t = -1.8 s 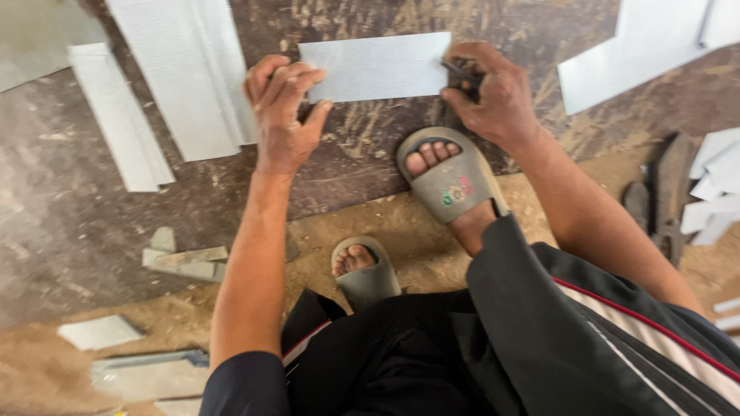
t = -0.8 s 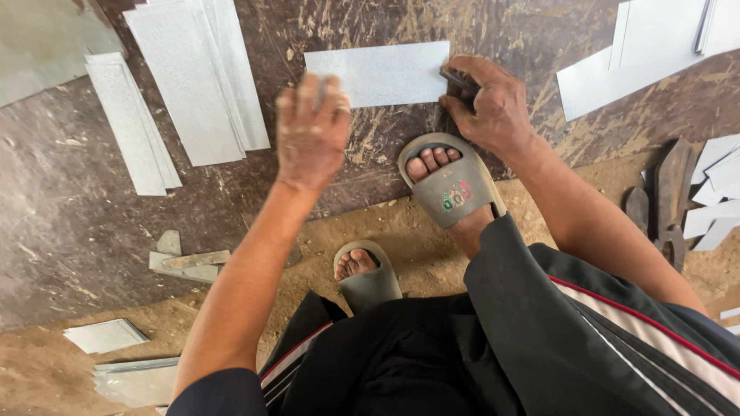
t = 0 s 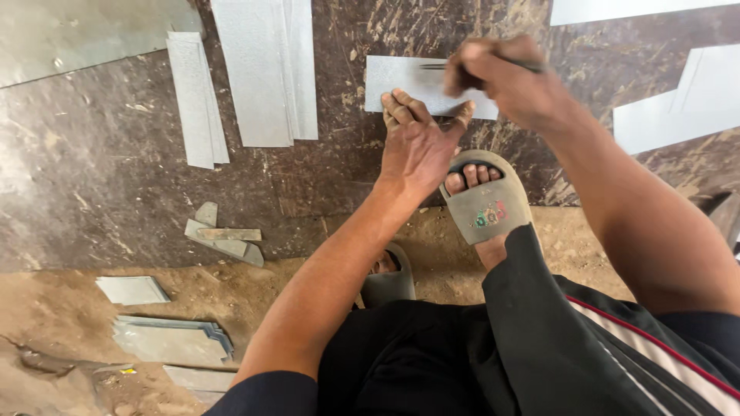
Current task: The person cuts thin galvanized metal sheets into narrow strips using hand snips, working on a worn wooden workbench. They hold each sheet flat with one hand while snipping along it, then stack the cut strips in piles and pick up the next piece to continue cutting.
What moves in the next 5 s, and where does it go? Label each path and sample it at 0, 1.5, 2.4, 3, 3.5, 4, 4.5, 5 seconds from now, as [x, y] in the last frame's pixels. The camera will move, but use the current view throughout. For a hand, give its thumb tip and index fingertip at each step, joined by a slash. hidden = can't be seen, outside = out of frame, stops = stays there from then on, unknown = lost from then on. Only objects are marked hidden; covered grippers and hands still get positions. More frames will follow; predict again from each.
dark metal scriber: [480, 66] [515, 94] [524, 81] [527, 77] [546, 73] [489, 142] [523, 131] [615, 140]
galvanized rectangular sheet: [430, 88] [433, 102] [435, 103] stops
narrow metal template strip: [430, 96] [435, 90] [433, 92] [435, 90] [438, 90] [439, 92] [437, 92] [437, 74]
left hand: [446, 130]/[471, 101] [388, 124]/[380, 89] [393, 100]/[380, 85] [394, 96]/[384, 81] [425, 85]/[445, 86] [453, 86]/[425, 78] [455, 86]/[436, 85] [405, 97]/[408, 51]
right hand: [471, 59]/[463, 88] [494, 105]/[509, 70] [507, 82]/[519, 62] [508, 81]/[517, 57] [524, 85]/[544, 74] [472, 134]/[473, 159] [485, 132]/[502, 146] [587, 125]/[568, 151]

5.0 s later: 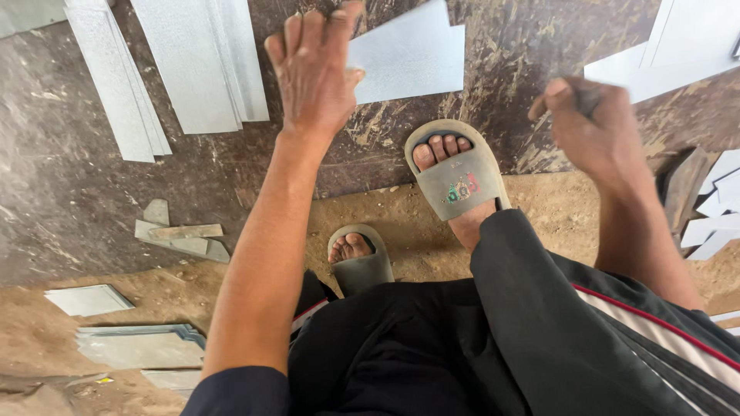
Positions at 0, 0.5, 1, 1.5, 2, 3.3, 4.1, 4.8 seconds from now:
dark metal scriber: [585, 102] [556, 119] [576, 134] [597, 150] [667, 280] [587, 284] stops
galvanized rectangular sheet: [410, 72] [410, 72] [410, 72] [395, 65] [348, 50] [324, 16] [338, 8] outside
narrow metal template strip: [395, 38] [123, 69] [74, 96] [101, 82] stops
slim long-handled tin snips: [637, 228] [637, 228] [637, 228] [637, 228] [637, 228] [626, 275] [504, 131] [680, 209]
left hand: [364, 66]/[361, 12] [137, 100]/[131, 90] [89, 121]/[77, 105] [337, 104]/[334, 39] [315, 59]/[300, 44] [301, 41]/[292, 43] [340, 49]/[340, 47] [341, 21]/[334, 24]
right hand: [556, 86]/[538, 116] [530, 109]/[534, 138] [536, 101]/[542, 132] [581, 141]/[575, 146] [646, 271]/[644, 281] [593, 306]/[579, 307] [536, 196]/[550, 204] [643, 259]/[629, 289]

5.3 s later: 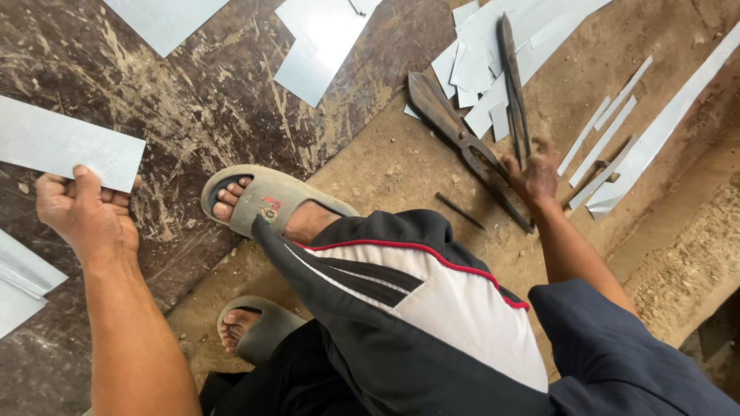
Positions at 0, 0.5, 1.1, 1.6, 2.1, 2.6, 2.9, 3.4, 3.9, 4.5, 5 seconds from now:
galvanized rectangular sheet: [58, 143] [54, 136] [67, 137] [9, 124] outside outside outside outside outside outside outside
slim long-handled tin snips: [515, 98] [522, 79] [310, 131] [263, 149] [132, 90] [33, 82] [34, 95] [35, 98] [46, 104] outside outside
left hand: [83, 169]/[74, 166] [100, 163]/[92, 164] [97, 165]/[93, 156] [64, 147]/[59, 144] outside outside outside outside outside outside outside
right hand: [500, 159]/[516, 163] [505, 143]/[519, 139] [377, 160]/[405, 173] [337, 168]/[348, 167] [240, 135]/[234, 123] [180, 139]/[159, 121] [178, 141]/[180, 136] [184, 144]/[198, 149] [195, 149]/[210, 154] [166, 142]/[200, 153] [154, 144]/[202, 158]

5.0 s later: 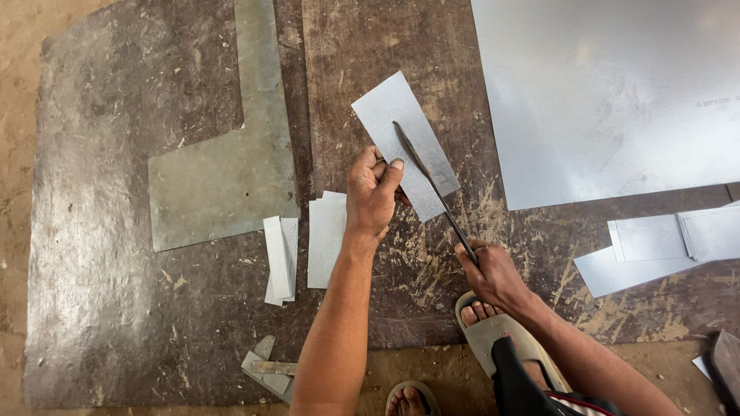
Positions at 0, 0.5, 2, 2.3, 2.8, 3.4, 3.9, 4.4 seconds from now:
galvanized rectangular sheet: [406, 146] [421, 162] hidden hidden hidden hidden hidden hidden
slim long-handled tin snips: [437, 194] [441, 195] [474, 238] stops
narrow galvanized strip: hidden hidden [368, 207] [423, 219] [429, 225] [409, 243] [430, 265] [430, 272]
small bunch of galvanized sheets: hidden hidden [398, 227] [451, 234] [452, 245] [428, 232] [430, 263] [430, 270]
left hand: [401, 161]/[400, 159] [413, 177]/[415, 174] [381, 226]/[373, 236] [424, 232]/[414, 213] [431, 241]/[429, 236] [411, 237]/[407, 236] [394, 267]/[391, 258] [396, 269]/[391, 267]
right hand: [459, 248]/[475, 272] [458, 250]/[477, 271] [457, 244]/[458, 225] [459, 235]/[461, 233] [458, 244]/[461, 247] [462, 271]/[465, 267] [477, 268]/[475, 265] [482, 277]/[482, 279]

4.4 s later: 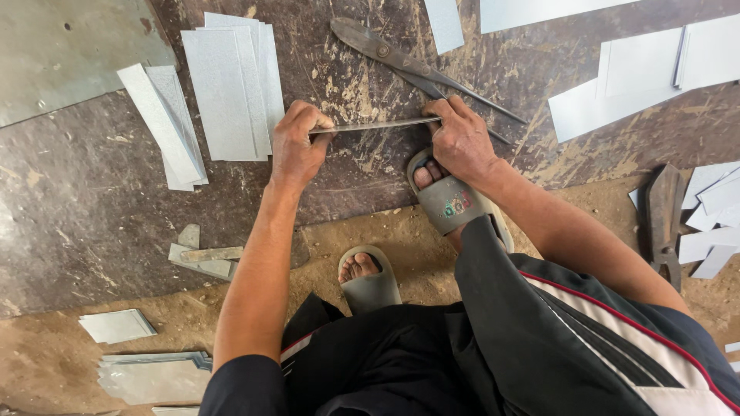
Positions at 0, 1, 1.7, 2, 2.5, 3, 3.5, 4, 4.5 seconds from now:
slim long-handled tin snips: [422, 75] [422, 75] [438, 88] [424, 84] [427, 76] [413, 16] [406, 23] [399, 18] [395, 4]
narrow galvanized strip: [376, 127] [377, 69] [309, 69] [307, 72] outside outside outside outside outside
small bunch of galvanized sheets: [376, 125] [393, 50] [320, 39] [318, 46] outside outside outside outside outside
left hand: [334, 127]/[326, 126] [373, 86]/[369, 72] [317, 71]/[312, 66] [314, 74]/[310, 65] outside outside outside outside outside
right hand: [437, 128]/[437, 131] [430, 117]/[436, 126] [487, 136]/[501, 128] [477, 146]/[493, 156] [480, 134]/[482, 147] [451, 108]/[442, 97] [446, 109]/[458, 133] [445, 102]/[448, 122] [444, 91]/[446, 110]

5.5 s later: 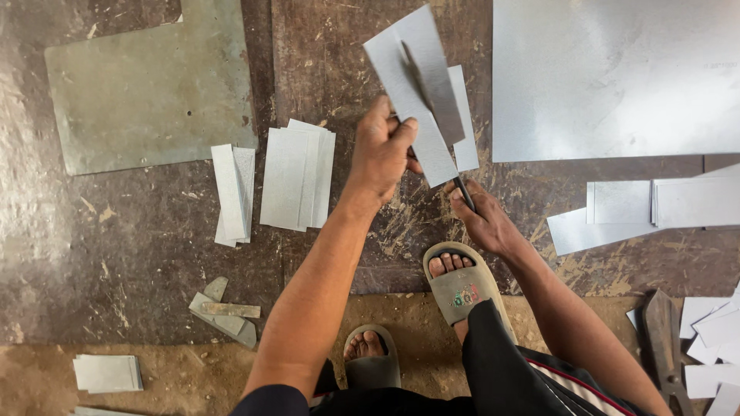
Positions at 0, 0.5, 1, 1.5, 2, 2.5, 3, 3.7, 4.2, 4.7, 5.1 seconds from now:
slim long-handled tin snips: [439, 129] [457, 121] [476, 187] [490, 240] stops
narrow galvanized strip: [410, 112] [439, 122] [409, 140] [442, 113] [478, 203] [492, 225] [500, 228] [448, 192] [467, 174] [453, 120] [453, 120]
small bunch of galvanized sheets: [421, 97] [455, 107] [467, 119] stops
galvanized rectangular sheet: hidden hidden [290, 177] [290, 177] [290, 177] [275, 171] [286, 172] [408, 175] [375, 179] [399, 188] [385, 179]
left hand: [412, 120]/[412, 109] [441, 132]/[444, 125] [411, 148]/[412, 133] [437, 124]/[432, 120] [446, 196]/[440, 189] [288, 184]/[256, 173] [285, 180]/[262, 178] [404, 180]/[406, 186] [366, 184]/[369, 189] [386, 192]/[391, 188] [388, 188]/[386, 189]
right hand: [457, 193]/[455, 207] [462, 190]/[460, 196] [481, 234]/[500, 258] [516, 298]/[538, 308] [480, 218]/[479, 211] [490, 236]/[490, 233] [498, 239]/[495, 237] [440, 210]/[464, 219] [482, 209]/[497, 208] [477, 216]/[480, 217] [461, 224]/[467, 216]

